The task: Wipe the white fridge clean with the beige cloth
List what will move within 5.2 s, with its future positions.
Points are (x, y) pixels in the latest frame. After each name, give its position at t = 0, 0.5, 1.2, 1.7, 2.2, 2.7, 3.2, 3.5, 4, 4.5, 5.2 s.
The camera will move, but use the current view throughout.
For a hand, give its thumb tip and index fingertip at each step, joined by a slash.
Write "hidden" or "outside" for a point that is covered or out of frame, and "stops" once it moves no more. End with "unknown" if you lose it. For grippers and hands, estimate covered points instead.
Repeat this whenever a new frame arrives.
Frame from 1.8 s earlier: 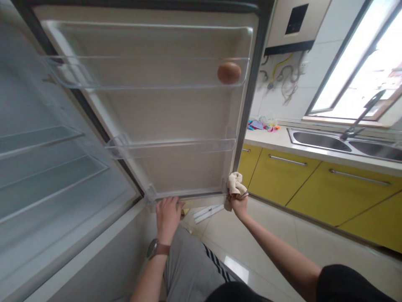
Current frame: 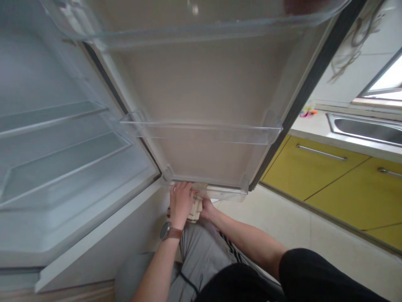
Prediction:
beige patterned cloth: (195, 206) (243, 211) (277, 165) (281, 158) (271, 171) (268, 176) (263, 182) (262, 182) (288, 138) outside outside
left hand: (192, 190)/(193, 189) (197, 187)/(196, 190) (196, 187)/(195, 190) (196, 188)/(194, 191) (195, 189)/(194, 191) (196, 189)/(194, 191) (197, 188)/(195, 191) (196, 188)/(195, 190) (195, 186)/(196, 185) (197, 183)/(198, 179) (199, 181)/(199, 177)
right hand: (193, 194)/(190, 192) (247, 200)/(241, 201) (275, 163)/(275, 158) (275, 161)/(284, 150) (267, 175)/(274, 166) (264, 179)/(268, 173) (259, 185)/(262, 180) (259, 183)/(260, 176) (288, 133)/(285, 134) outside outside

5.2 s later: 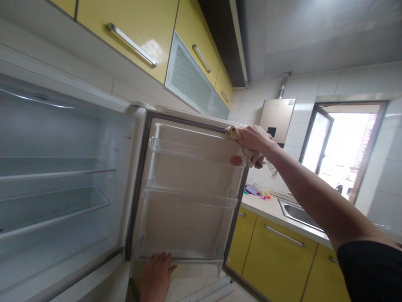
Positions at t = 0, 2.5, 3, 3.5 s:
beige patterned cloth: (249, 150) (116, 252) (119, 277) outside
left hand: (170, 264)/(172, 257) (164, 275)/(169, 254) unknown
right hand: (239, 139)/(241, 136) (93, 274)/(94, 273) (139, 246)/(135, 241) unknown

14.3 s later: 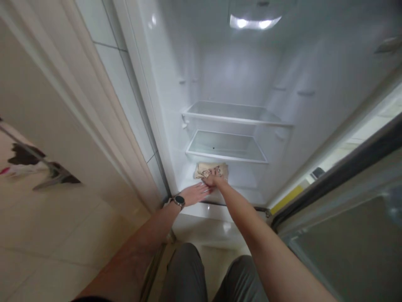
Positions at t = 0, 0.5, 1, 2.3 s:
beige patterned cloth: (211, 172) (212, 173) (209, 169) (205, 156)
left hand: (206, 199)/(212, 191) (191, 218)/(203, 207) (191, 217)/(202, 208) (191, 218)/(200, 211)
right hand: (202, 177)/(206, 170) (202, 182)/(206, 173) (200, 175)/(203, 166) (196, 160)/(201, 156)

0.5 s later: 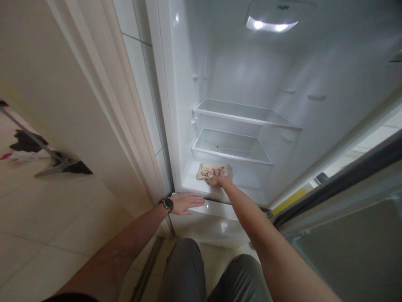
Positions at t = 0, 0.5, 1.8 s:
beige patterned cloth: (214, 173) (212, 168) (208, 156)
right hand: (204, 181)/(209, 172) (202, 174)/(206, 166) (199, 159)/(203, 156)

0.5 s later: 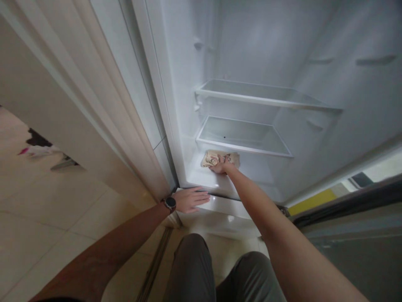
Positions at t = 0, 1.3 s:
beige patterned cloth: (220, 160) (216, 146)
right hand: (209, 167)/(213, 157) (205, 150)/(210, 146)

